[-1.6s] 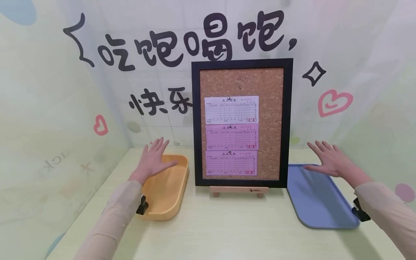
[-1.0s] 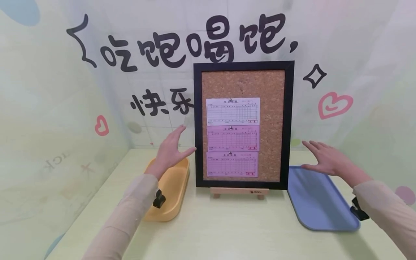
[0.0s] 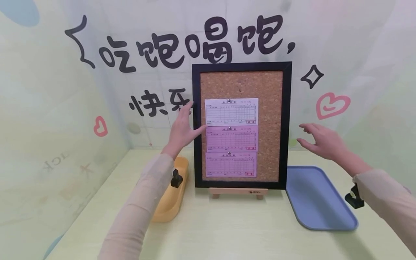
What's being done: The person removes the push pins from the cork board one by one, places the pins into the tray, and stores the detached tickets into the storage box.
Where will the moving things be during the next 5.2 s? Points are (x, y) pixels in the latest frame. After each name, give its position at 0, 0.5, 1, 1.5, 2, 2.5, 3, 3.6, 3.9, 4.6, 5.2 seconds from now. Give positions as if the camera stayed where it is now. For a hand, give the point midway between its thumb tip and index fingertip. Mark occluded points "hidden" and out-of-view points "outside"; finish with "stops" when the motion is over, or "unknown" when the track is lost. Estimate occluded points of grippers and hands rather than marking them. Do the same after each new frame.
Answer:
right hand: (293, 134) (282, 128) (273, 126) (266, 122) (251, 117) (242, 106) (233, 101) (226, 99) stops

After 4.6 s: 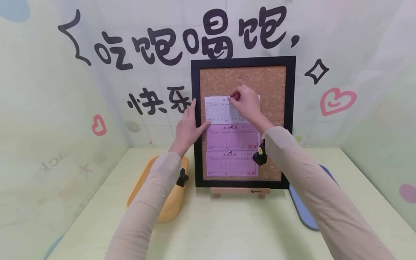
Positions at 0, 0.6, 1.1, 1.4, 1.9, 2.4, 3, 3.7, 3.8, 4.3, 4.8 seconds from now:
small metal push pin: (230, 97) (230, 97) (230, 98) (229, 98) (229, 98) (229, 98) (230, 99) (233, 104) (235, 106) (241, 111) (241, 113)
right hand: (225, 97) (225, 98) (225, 98) (225, 99) (225, 98) (224, 98) (226, 98) (229, 104) (230, 106) (236, 112) (237, 112)

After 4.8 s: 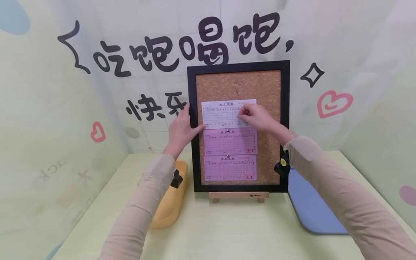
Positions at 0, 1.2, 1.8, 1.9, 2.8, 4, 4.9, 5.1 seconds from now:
white paper ticket: (229, 114) (229, 114) (230, 114) (229, 114) (229, 115) (229, 114) (212, 112) (207, 116)
small metal push pin: (238, 116) (237, 118) (237, 118) (238, 118) (237, 118) (238, 119) (252, 126) (257, 130)
left hand: (191, 114) (201, 106) (200, 106) (201, 106) (201, 108) (199, 106) (178, 107) (173, 111)
right hand: (233, 116) (233, 118) (233, 118) (233, 118) (233, 119) (233, 120) (248, 126) (251, 131)

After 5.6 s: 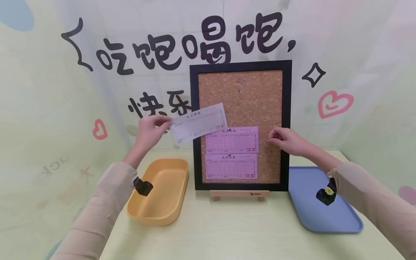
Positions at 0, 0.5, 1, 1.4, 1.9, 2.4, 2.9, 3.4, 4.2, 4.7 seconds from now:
white paper ticket: (199, 123) (183, 130) (171, 150) (157, 164) (159, 174) (161, 182) (166, 188) (170, 190) stops
small metal push pin: (268, 140) (282, 148) (293, 154) (299, 163) (304, 175) (306, 183) (306, 188) (309, 195) (308, 200) (308, 200)
left hand: (166, 121) (149, 133) (139, 155) (128, 172) (131, 183) (132, 189) (144, 193) (153, 196) (154, 200) (152, 199)
right hand: (263, 141) (278, 148) (287, 155) (293, 164) (297, 175) (300, 183) (300, 187) (303, 196) (303, 201) (303, 200)

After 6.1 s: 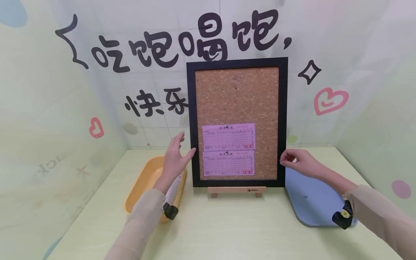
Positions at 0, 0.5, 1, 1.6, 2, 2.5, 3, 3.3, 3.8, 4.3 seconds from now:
left hand: (183, 140) (190, 134) (193, 134) stops
right hand: (275, 162) (260, 155) (247, 144) (232, 132) (226, 128) (222, 127) stops

